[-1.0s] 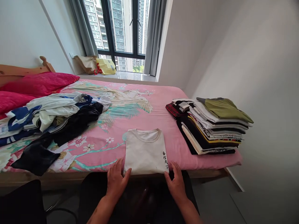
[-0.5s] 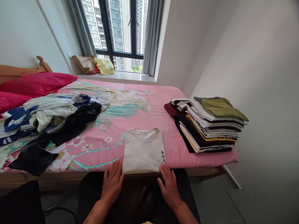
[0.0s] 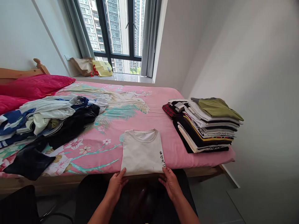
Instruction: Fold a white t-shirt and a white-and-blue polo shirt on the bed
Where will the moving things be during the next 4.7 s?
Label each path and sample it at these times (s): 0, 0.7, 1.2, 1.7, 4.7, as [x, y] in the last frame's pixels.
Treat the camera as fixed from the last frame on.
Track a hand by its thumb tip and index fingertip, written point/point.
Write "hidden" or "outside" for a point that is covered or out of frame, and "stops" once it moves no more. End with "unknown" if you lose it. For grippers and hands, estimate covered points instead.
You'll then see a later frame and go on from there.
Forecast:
white t-shirt with black lettering: [143, 152] [142, 159] [144, 151] [202, 105] hidden
white-and-blue polo shirt: [20, 120] [20, 120] hidden hidden [51, 131]
left hand: [126, 169]/[125, 170] [126, 164]/[129, 163] [133, 150]/[135, 148] [191, 99]/[190, 94] [101, 141]/[102, 145]
right hand: [164, 167]/[162, 167] [162, 161]/[157, 159] [166, 144]/[160, 143] [244, 94]/[231, 89] [119, 156]/[120, 150]

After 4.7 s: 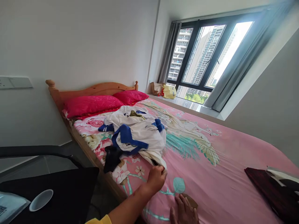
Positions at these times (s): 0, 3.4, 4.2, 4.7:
white-and-blue polo shirt: [135, 137] [193, 213] outside outside
crumpled off-white garment: hidden [132, 132] [127, 124] [127, 124]
left hand: [164, 172]/[163, 177] [165, 163]/[168, 157] [187, 195]/[179, 185] [166, 220]/[163, 213]

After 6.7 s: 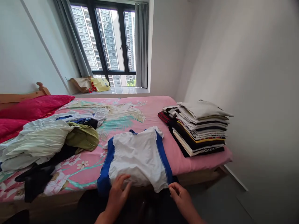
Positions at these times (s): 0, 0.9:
left hand: [129, 182]/[129, 175] [150, 166]/[154, 169]
right hand: [170, 187]/[168, 190] [153, 207]/[151, 200]

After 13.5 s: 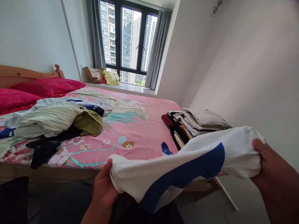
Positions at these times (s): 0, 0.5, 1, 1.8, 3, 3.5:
white-and-blue polo shirt: [182, 168] [153, 158] [136, 147] [143, 157] [146, 152] [148, 151]
left hand: [115, 159]/[122, 157] [111, 137]/[113, 129] [136, 169]/[140, 165] [174, 216]/[173, 192] [119, 155]/[122, 155] [124, 141]/[124, 143]

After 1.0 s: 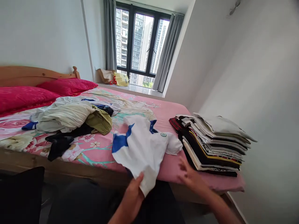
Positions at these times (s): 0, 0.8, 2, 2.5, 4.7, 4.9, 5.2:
white-and-blue polo shirt: [144, 149] [150, 160] [153, 154] [156, 154] [189, 89] [182, 105] hidden
left hand: [144, 172]/[148, 168] outside/[182, 201] [126, 155]/[130, 155] [133, 142]/[133, 143] [96, 29]/[98, 36] [74, 63]/[80, 61] unknown
right hand: [178, 172]/[179, 156] [167, 204]/[165, 187] [181, 184]/[182, 175] [193, 168]/[193, 164] outside [283, 118]/[267, 112] unknown

